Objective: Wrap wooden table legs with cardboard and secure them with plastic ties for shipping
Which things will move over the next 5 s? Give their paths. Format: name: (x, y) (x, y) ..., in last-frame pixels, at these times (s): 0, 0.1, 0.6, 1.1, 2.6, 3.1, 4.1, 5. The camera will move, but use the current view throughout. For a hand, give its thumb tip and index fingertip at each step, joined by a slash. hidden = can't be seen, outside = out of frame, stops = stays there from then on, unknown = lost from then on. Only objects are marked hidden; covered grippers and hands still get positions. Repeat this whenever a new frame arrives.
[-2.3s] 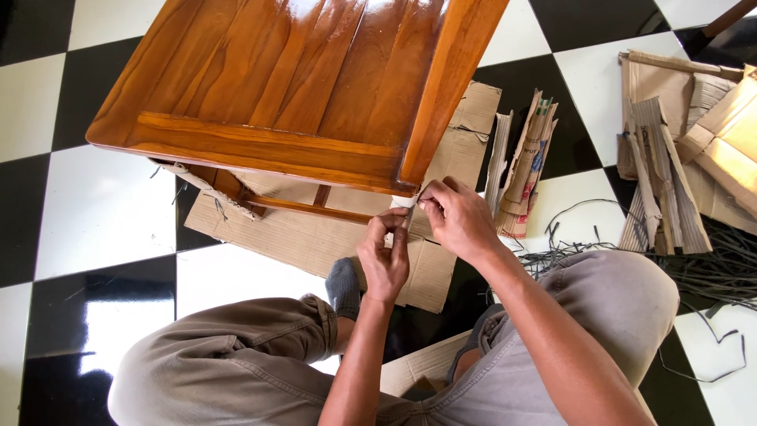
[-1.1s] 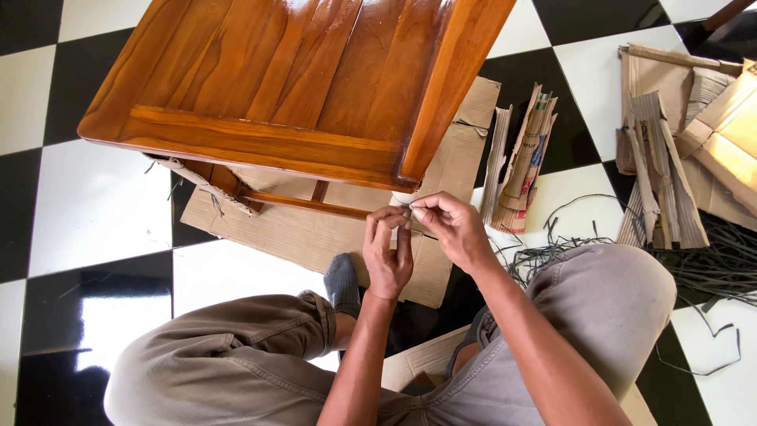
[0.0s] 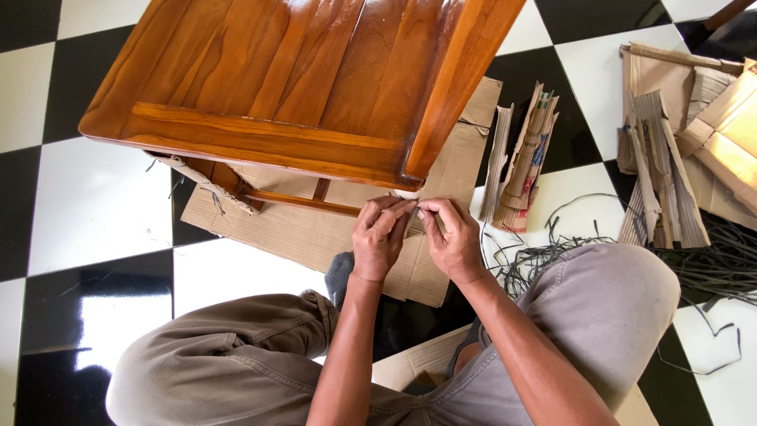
right hand: (422, 210)/(419, 208) (422, 209)/(420, 208) (421, 208)/(422, 208) (421, 210)/(417, 207) (419, 212)/(419, 208) (426, 216)/(426, 216) (414, 228)/(414, 228) (402, 242)/(406, 242)

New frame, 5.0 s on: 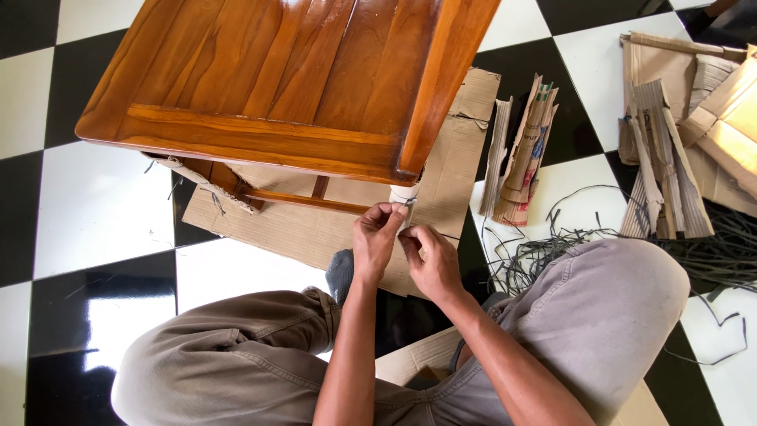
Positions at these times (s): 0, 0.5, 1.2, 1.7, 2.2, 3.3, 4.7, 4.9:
black plastic tie: hidden hidden hidden (429, 257) (426, 258) (429, 237) (387, 208) (387, 207)
left hand: (405, 209)/(404, 211) (418, 249)/(418, 255) (440, 272)/(437, 273) (430, 252)/(431, 254) (402, 242)/(408, 240) (418, 222)/(427, 226) (362, 202)/(368, 203) (363, 206)/(366, 207)
right hand: (399, 239)/(403, 239) (424, 274)/(423, 274) (457, 266)/(460, 262) (426, 268)/(422, 272) (447, 273)/(448, 271) (439, 244)/(441, 248) (417, 188)/(416, 191) (415, 194)/(409, 197)

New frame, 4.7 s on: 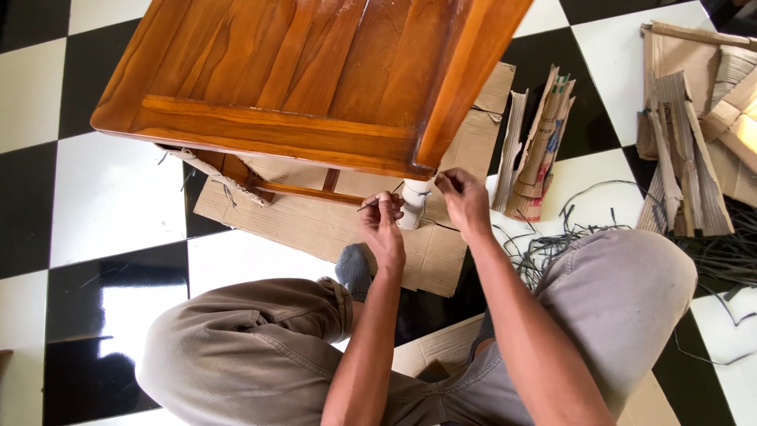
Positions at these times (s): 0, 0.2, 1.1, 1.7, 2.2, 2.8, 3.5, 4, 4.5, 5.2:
left hand: (383, 194)/(388, 196) (383, 198)/(386, 200) (396, 204)/(399, 203) (409, 210)/(410, 209) (420, 212)/(418, 208) (426, 218)/(422, 218) (422, 219)/(418, 215) (418, 212)/(414, 210) (409, 201)/(412, 203) (416, 211)/(414, 198)
right hand: (437, 181)/(436, 185) (435, 187)/(429, 190) (419, 218)/(415, 218) (410, 230)/(407, 234) (418, 212)/(417, 215) (411, 206)/(410, 199) (430, 211)/(420, 203) (424, 209)/(421, 205) stops

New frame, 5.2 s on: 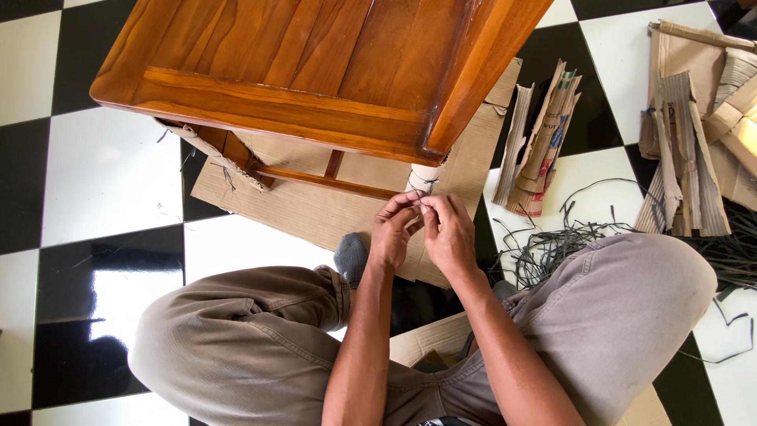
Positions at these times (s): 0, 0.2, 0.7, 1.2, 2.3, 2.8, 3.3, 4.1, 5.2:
left hand: (420, 209)/(419, 195) (425, 213)/(419, 199) (408, 201)/(404, 199) (404, 200)/(403, 200) (413, 203)/(412, 203) (411, 197)/(418, 194) (414, 197)/(419, 196) stops
right hand: (425, 207)/(422, 203) (423, 208)/(422, 203) (435, 200)/(435, 196) (438, 190)/(440, 192) (421, 200)/(423, 201) (424, 200)/(421, 200) (427, 197)/(437, 195) (428, 196)/(428, 194) (426, 202)/(427, 201)

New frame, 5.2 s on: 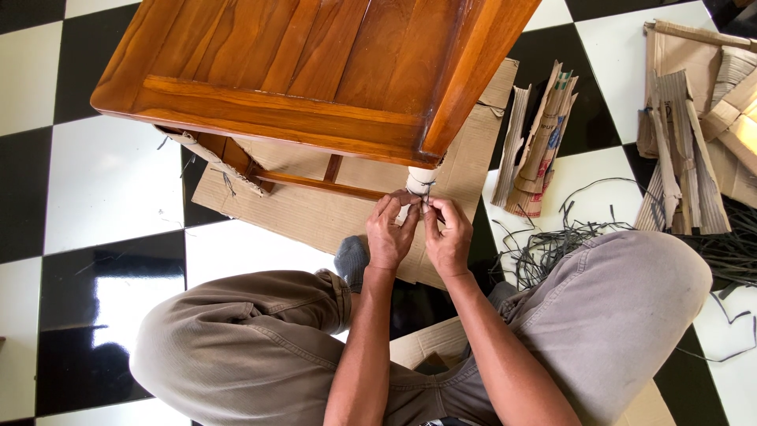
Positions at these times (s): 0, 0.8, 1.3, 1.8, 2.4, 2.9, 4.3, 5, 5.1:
left hand: (417, 203)/(419, 203) (416, 204)/(419, 202) (417, 204)/(418, 202) (416, 203)/(418, 201) (416, 202)/(417, 198) (414, 204)/(415, 202) (403, 197)/(404, 195) (423, 202)/(423, 202) (424, 199)/(425, 199)

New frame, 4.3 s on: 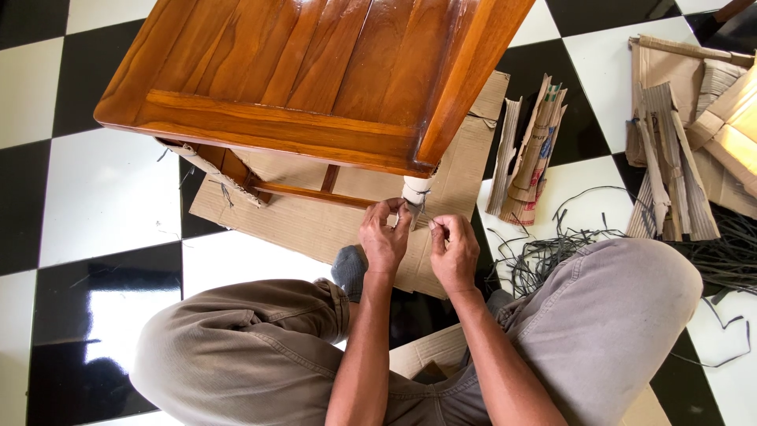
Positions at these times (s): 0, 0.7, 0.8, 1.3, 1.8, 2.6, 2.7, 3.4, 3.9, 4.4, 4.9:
black plastic tie: (419, 208) (424, 214) (425, 213) (424, 211) (399, 196) stops
left hand: (401, 208)/(402, 206) (422, 213)/(422, 213) (422, 210)/(423, 210) (423, 212)/(421, 210) (417, 217)/(417, 220) (436, 259)/(431, 264) (440, 265)/(439, 270) (455, 274)/(452, 275) (461, 270)/(459, 272) (463, 264)/(461, 267) (458, 260)/(458, 264)
right hand: (433, 220)/(436, 223) (433, 222)/(436, 224) (434, 222)/(436, 224) (435, 223)/(437, 226) (430, 241)/(432, 245) (454, 255)/(452, 257) (453, 258)/(453, 261) (533, 262)/(535, 260) (526, 257)/(524, 256) (542, 222)/(548, 216) (529, 215)/(532, 198)

